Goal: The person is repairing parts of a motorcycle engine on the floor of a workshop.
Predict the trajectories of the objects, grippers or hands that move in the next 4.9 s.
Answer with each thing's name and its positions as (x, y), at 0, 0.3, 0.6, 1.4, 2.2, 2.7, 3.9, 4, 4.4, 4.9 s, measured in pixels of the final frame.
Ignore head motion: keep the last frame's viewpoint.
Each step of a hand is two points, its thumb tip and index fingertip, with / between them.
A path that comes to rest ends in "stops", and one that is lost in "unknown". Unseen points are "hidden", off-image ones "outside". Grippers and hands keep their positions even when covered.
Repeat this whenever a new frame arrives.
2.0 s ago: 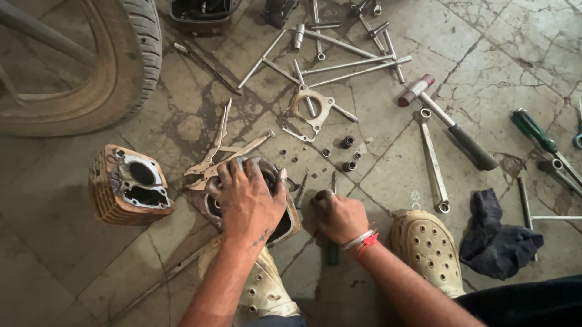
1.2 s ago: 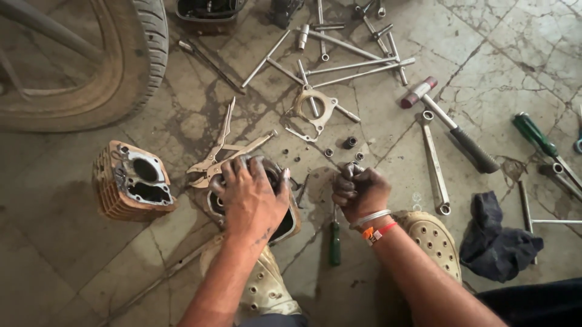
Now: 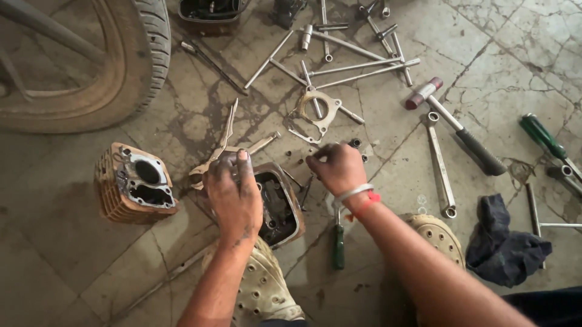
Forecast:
long T-handle socket wrench: (160, 286) (160, 286) (160, 286) (160, 286) (160, 286) (160, 286) (123, 316) (123, 314) (93, 313) (125, 310)
left hand: (243, 156)/(243, 160) (237, 154)/(238, 159) (235, 154)/(238, 158) (234, 154)/(234, 159) (236, 156)/(237, 158) (248, 158)/(246, 165) (188, 284)/(176, 262) (184, 279)/(174, 265) (140, 294)/(134, 281) (183, 241)/(166, 219)
right hand: (313, 157)/(316, 159) (317, 146)/(321, 148) (321, 150)/(322, 149) (326, 145)/(323, 156) (411, 107)/(411, 104) (394, 138)/(389, 135) (400, 142)/(396, 135) (408, 145)/(403, 137) (428, 151)/(422, 142) (436, 164)/(429, 153)

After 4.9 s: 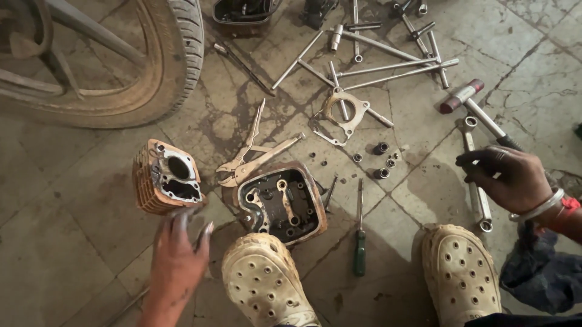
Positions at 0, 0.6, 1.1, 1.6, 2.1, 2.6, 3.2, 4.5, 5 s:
left hand: (209, 231)/(195, 210) (268, 202)/(255, 186) (279, 215)/(281, 217) (290, 228)/(279, 224) (276, 201)/(269, 179) (268, 200)/(257, 186) (265, 193)/(261, 179) (259, 180)/(256, 186) (270, 188)/(275, 190)
right hand: (472, 170)/(464, 158) (480, 190)/(473, 176) (482, 197)/(474, 180) (485, 199)/(478, 185) (487, 202)/(480, 185) (486, 203)/(479, 187) stops

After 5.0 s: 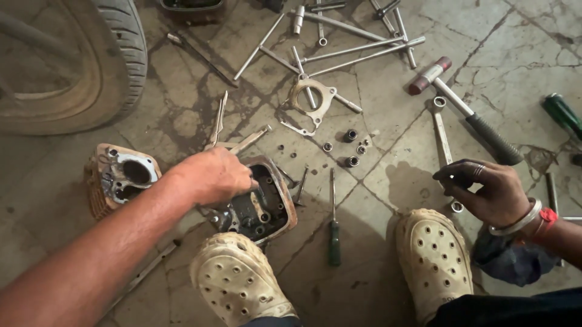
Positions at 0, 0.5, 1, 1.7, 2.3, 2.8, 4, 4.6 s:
engine cylinder head: (254, 201) (252, 201) (266, 222) (259, 196) (249, 197) stops
left hand: (234, 186)/(240, 187) (226, 186)/(240, 180) (339, 180)/(344, 157) (255, 184)/(245, 165) (237, 214)/(236, 211) (248, 220)/(235, 217) (250, 203)/(231, 222) (239, 216)/(232, 218)
right hand: (449, 186)/(441, 172) (452, 188)/(445, 173) (398, 165)/(352, 171) (410, 124)/(390, 130) (416, 151)/(400, 150) (418, 161)/(401, 150) (420, 152)/(405, 153) (421, 155)/(406, 154)

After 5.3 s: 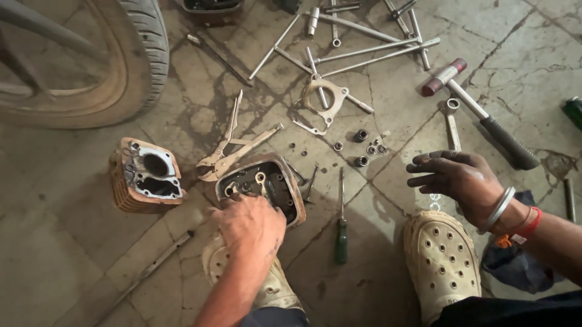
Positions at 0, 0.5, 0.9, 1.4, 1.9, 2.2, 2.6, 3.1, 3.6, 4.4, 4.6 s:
engine cylinder head: (262, 192) (261, 192) (262, 191) (260, 199) (260, 199) (250, 197) (263, 186) (264, 187) (263, 188) (255, 191) (258, 190)
left hand: (273, 211)/(259, 217) (276, 208)/(254, 212) (270, 209)/(254, 207) (92, 281)/(79, 289) (83, 305)/(83, 311) (161, 246)/(169, 245) (196, 223)/(197, 219) (202, 227)/(201, 223) stops
right hand: (435, 160)/(419, 161) (434, 168)/(418, 162) (434, 160)/(418, 161) (496, 43)/(483, 34) (370, 193)/(355, 178) (258, 227)/(242, 216) (250, 214)/(249, 208) (249, 211)/(245, 205) (259, 217)/(241, 205) (239, 232)/(240, 216) (242, 225)/(244, 215)

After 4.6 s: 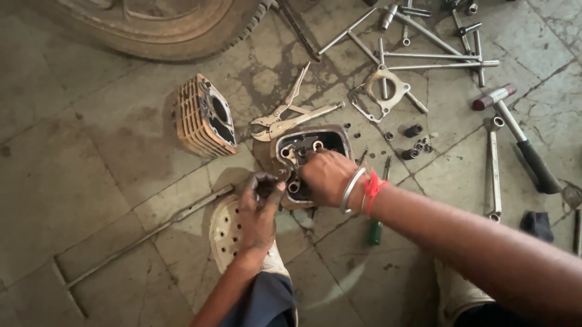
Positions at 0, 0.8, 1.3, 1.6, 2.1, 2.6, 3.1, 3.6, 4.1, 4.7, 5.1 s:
engine cylinder head: (312, 166) (312, 161) (309, 163) (308, 162) (307, 163) (311, 160) (311, 160) (315, 156) (301, 160) stops
left hand: (280, 184)/(276, 180) (280, 184)/(275, 176) (277, 185)/(273, 178) (275, 184)/(271, 177) (274, 187)/(270, 177) (245, 108)/(232, 107) (359, 58)/(328, 43) (301, 130)/(285, 128) (283, 131)/(266, 130) (327, 170)/(304, 175) (314, 182)/(304, 186)
right hand: (313, 191)/(316, 182) (303, 184)/(313, 177) (295, 189)/(312, 175) (293, 187)/(312, 171) (295, 187)/(312, 167) (310, 181)/(317, 175) (317, 174)/(315, 173) (318, 166)/(320, 167) (338, 169)/(340, 158) (343, 154)/(350, 145) (343, 153)/(349, 145)

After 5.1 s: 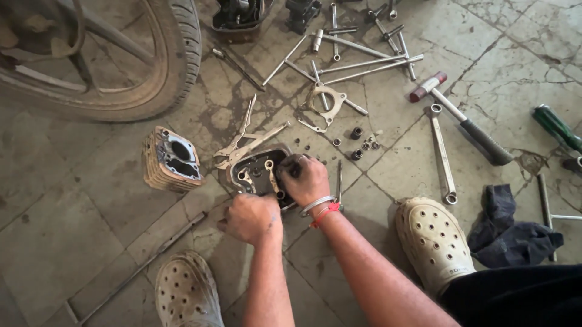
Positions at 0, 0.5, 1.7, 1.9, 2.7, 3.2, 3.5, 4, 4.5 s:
left hand: (263, 200)/(256, 206) (275, 189)/(258, 198) (271, 190)/(250, 194) (272, 192)/(256, 196) (267, 189)/(255, 199) (268, 194)/(257, 201) (270, 193)/(257, 200) (268, 192)/(254, 198) (272, 190)/(247, 195)

